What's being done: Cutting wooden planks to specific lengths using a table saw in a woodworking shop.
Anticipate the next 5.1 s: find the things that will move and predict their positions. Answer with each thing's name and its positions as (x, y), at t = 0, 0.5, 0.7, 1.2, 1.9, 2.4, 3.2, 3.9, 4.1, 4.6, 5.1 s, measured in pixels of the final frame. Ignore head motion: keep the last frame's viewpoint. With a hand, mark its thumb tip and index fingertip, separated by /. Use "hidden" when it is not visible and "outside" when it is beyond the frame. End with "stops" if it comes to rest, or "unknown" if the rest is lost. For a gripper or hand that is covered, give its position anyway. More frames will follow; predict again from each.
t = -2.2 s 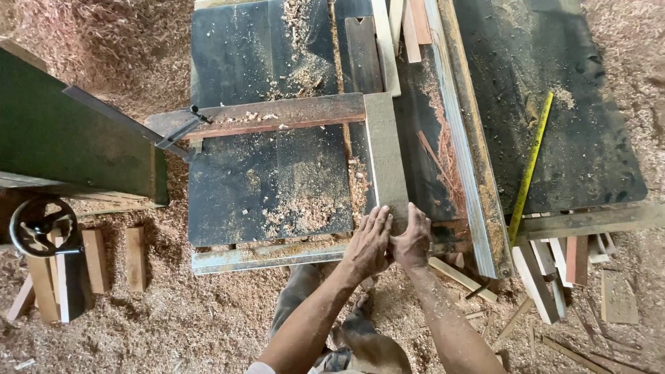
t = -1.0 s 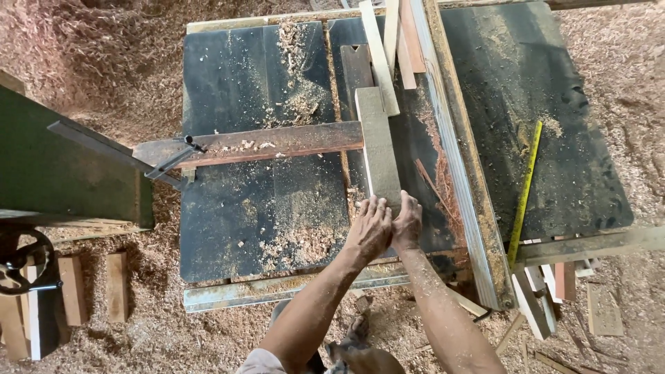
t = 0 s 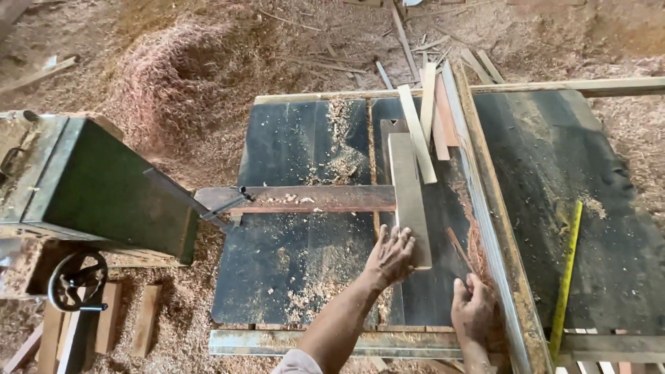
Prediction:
thick pale wooden plank: (409, 199) (406, 183) (404, 177) (400, 159) (394, 134) (395, 124) (381, 91) (375, 93) (367, 98) (363, 100) (381, 107)
left hand: (414, 269)/(413, 235) (410, 252)/(409, 224) (408, 245)/(408, 217) (405, 226)/(405, 199) (400, 199)/(401, 175) (399, 190)/(401, 165) (366, 141)/(371, 123) (347, 137)/(338, 113) (333, 133)/(328, 127) (343, 135)/(329, 127) (312, 152)/(322, 131)
right hand: (458, 282)/(468, 275) (455, 279)/(467, 274) (455, 279)/(467, 273) (455, 277)/(468, 271) (459, 275)/(475, 270) (460, 274)/(476, 269) (460, 274)/(478, 268) (460, 270)/(476, 265) stops

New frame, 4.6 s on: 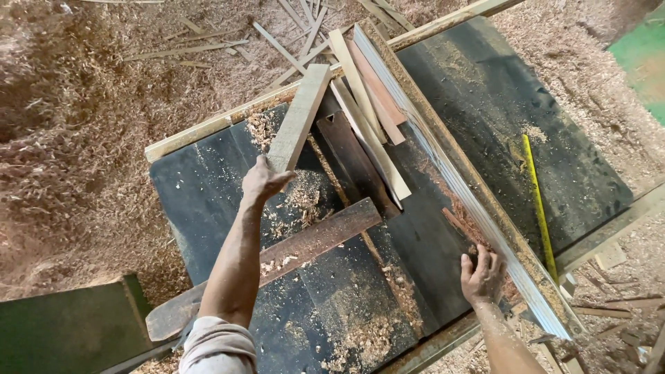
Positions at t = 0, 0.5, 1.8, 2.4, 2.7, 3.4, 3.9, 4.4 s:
thick pale wooden plank: (297, 122) (351, 155) (279, 346) (273, 353) (266, 342) (275, 348) (269, 340) (268, 346)
thin pale wooden offcut strip: (366, 144) (366, 144) (366, 144) (404, 190) (462, 182) (524, 268) (470, 276) (447, 194)
thin pale wooden strip: (373, 137) (373, 137) (373, 137) (373, 137) (373, 137) (373, 137) (373, 137) (345, 106)
left hand: (294, 173)/(271, 167) (299, 252)/(289, 207) outside outside outside outside outside outside
right hand: (466, 256)/(479, 245) (464, 255)/(480, 246) (438, 250)/(438, 252) (419, 194)/(421, 205) (530, 176)/(531, 188) (599, 333)/(594, 331) (522, 349)/(514, 356) (481, 243)/(486, 243)

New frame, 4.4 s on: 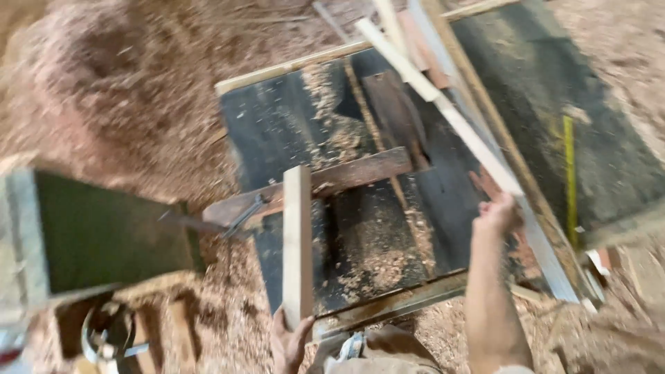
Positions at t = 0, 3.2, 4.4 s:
thin pale wooden offcut strip: (478, 148) (446, 126) (446, 126)
left hand: (309, 316)/(283, 305) outside (601, 372)/(587, 355)
right hand: (503, 196)/(507, 197) outside outside

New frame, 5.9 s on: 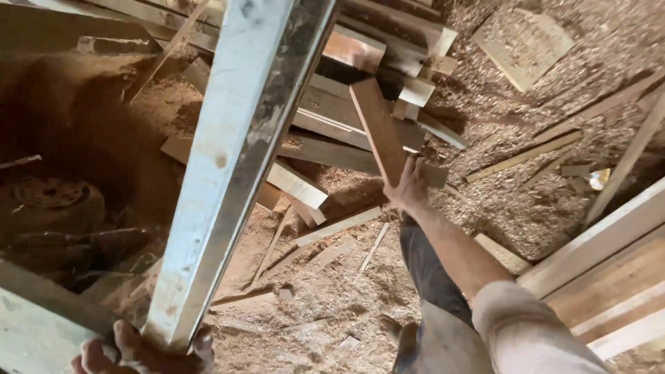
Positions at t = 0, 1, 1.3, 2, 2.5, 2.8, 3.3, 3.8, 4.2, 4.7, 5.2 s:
reddish-brown wooden plank: (380, 133) outside outside outside outside outside outside outside outside outside outside
left hand: (207, 337)/(117, 322) outside outside outside outside outside outside outside outside outside outside
right hand: (383, 186)/(413, 156) outside outside outside outside outside outside outside outside outside outside

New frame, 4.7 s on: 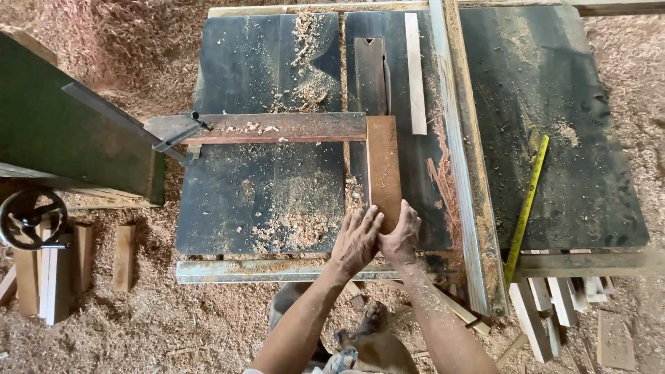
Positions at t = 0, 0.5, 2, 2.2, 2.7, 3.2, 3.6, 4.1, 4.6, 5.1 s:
reddish-brown wooden plank: (383, 172) (383, 160) (380, 126) (379, 121) (377, 108) (374, 92) (371, 76) (370, 63) (368, 51) (353, 12)
left hand: (379, 248)/(382, 217) (374, 233)/(379, 205) (372, 188)/(377, 162) (376, 181)/(377, 154) (376, 168)/(375, 140) (375, 151)/(375, 125) (372, 135)/(373, 110) (368, 121)/(371, 99) (368, 109)/(371, 85) (322, 59)/(339, 41)
right hand: (375, 226)/(404, 199) (374, 212)/(401, 185) (375, 188)/(403, 160) (409, 200)/(430, 188) (417, 206)/(433, 196) (415, 205)/(432, 195) (421, 202)/(440, 194) (424, 203)/(444, 195) stops

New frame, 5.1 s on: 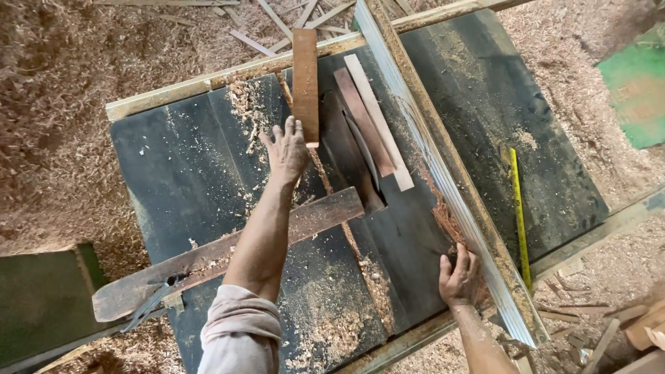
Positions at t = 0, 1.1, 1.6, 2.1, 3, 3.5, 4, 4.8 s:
reddish-brown wooden plank: (306, 87) outside outside outside hidden hidden hidden hidden
left hand: (288, 147)/(298, 119) outside outside outside outside outside unknown
right hand: (445, 258)/(459, 244) (457, 278)/(468, 280) unknown

